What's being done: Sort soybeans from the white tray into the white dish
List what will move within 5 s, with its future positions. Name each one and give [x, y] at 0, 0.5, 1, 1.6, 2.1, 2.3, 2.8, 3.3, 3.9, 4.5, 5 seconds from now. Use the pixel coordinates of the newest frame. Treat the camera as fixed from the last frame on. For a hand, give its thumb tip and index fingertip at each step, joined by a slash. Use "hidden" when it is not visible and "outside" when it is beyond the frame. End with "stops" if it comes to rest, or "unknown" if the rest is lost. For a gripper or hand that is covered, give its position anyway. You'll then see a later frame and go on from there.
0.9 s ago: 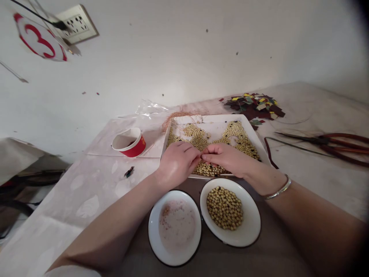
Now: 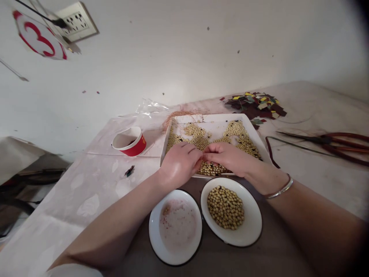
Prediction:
small dark maroon fabric scrap: [201, 155] [201, 155] hidden hidden hidden hidden hidden hidden [201, 157] [209, 145] [215, 134]
left hand: [201, 158]/[198, 161] [198, 155]/[197, 157] [201, 158]/[198, 160] [200, 157]/[200, 160] [223, 186]/[214, 182] [215, 169]/[209, 168] [206, 161]/[203, 160] [200, 156]/[203, 156] [199, 155]/[199, 155] [209, 166]/[211, 166] [134, 214]/[133, 214]
right hand: [203, 157]/[204, 160] [202, 157]/[204, 161] [202, 158]/[203, 160] [202, 157]/[203, 161] [202, 159]/[203, 161] [203, 161]/[203, 163] [204, 160]/[202, 162] [203, 159]/[205, 162] [202, 158]/[203, 161] [202, 154]/[203, 158] [217, 136]/[217, 142]

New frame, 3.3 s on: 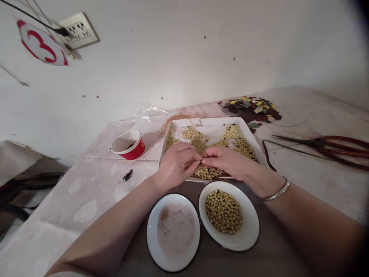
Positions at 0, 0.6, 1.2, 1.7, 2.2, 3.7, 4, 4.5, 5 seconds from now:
small dark maroon fabric scrap: hidden [199, 160] [206, 149] [213, 138] [272, 151] [273, 218] [283, 214] [239, 266] [209, 207]
left hand: [198, 160]/[201, 160] [197, 159]/[197, 159] [207, 170]/[208, 170] [132, 219]/[131, 219] [133, 247]/[136, 249] [128, 258]/[132, 259] [134, 275]/[137, 271] [234, 272]/outside [202, 209]/[205, 211]
right hand: [201, 163]/[203, 166] [200, 162]/[201, 165] [200, 158]/[201, 162] [214, 140]/[214, 146] [276, 151]/[272, 154] [283, 221]/[278, 224] [290, 218]/[282, 220] [248, 271]/outside [231, 165]/[230, 168]

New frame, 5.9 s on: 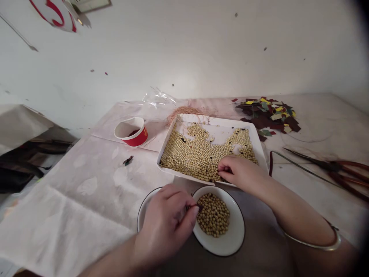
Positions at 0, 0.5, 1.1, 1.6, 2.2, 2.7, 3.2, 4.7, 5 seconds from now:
small dark maroon fabric scrap: [199, 207] [202, 181] [199, 182] [201, 184] [204, 187] [205, 188] [205, 187] [210, 193] [210, 193]
left hand: [193, 208]/[195, 211] [197, 178]/[196, 185] [196, 181]/[194, 190] [196, 181]/[196, 189] [198, 186]/[198, 193] [198, 185]/[198, 192] [199, 185]/[198, 193] [203, 191]/[202, 196] [204, 191]/[202, 198]
right hand: [221, 172]/[221, 175] [220, 170]/[221, 174] [202, 183]/[204, 189] [208, 180]/[207, 185] [233, 169]/[232, 172] [226, 172]/[225, 175] [212, 186]/[215, 190] [219, 179]/[221, 180] [232, 175]/[231, 177]

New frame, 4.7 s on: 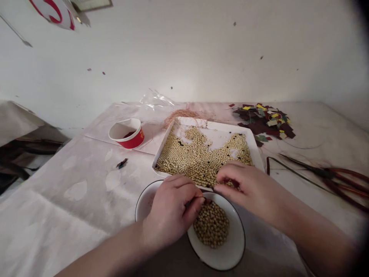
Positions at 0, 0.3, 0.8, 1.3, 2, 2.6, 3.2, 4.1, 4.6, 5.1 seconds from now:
small dark maroon fabric scrap: [208, 201] [208, 201] [207, 201] [204, 198] [202, 197] [205, 199] [205, 199] [199, 196] [202, 195] [203, 196]
left hand: [201, 198]/[200, 204] [202, 198]/[200, 205] [202, 197]/[200, 203] [200, 195]/[200, 201] [199, 195]/[197, 202] [199, 195]/[198, 203] [199, 195]/[199, 203] [199, 191]/[197, 201] stops
right hand: [218, 186]/[220, 187] [230, 181]/[229, 183] [224, 176]/[220, 180] [213, 196]/[212, 200] [207, 199]/[209, 202] [233, 178]/[233, 180] [234, 179]/[235, 183] [206, 196]/[208, 201] [216, 198]/[215, 203] [230, 180]/[229, 184]

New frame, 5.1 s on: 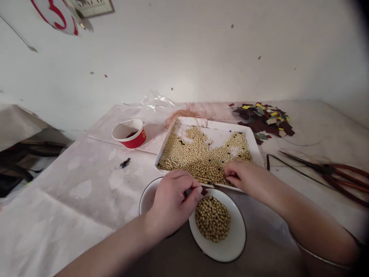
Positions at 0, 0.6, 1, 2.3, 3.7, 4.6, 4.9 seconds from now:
right hand: [231, 177]/[229, 181] [226, 177]/[225, 183] [208, 191]/[210, 197] [234, 175]/[234, 178] [227, 177]/[225, 180] [206, 189]/[207, 194] [205, 192]/[206, 197]

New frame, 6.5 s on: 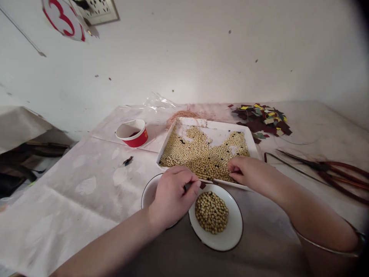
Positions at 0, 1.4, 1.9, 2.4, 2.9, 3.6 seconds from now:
right hand: [233, 174]/[233, 175] [205, 183]/[206, 188] [226, 167]/[227, 170] [235, 171]/[236, 176] [215, 182]/[215, 187] [205, 186]/[208, 194]

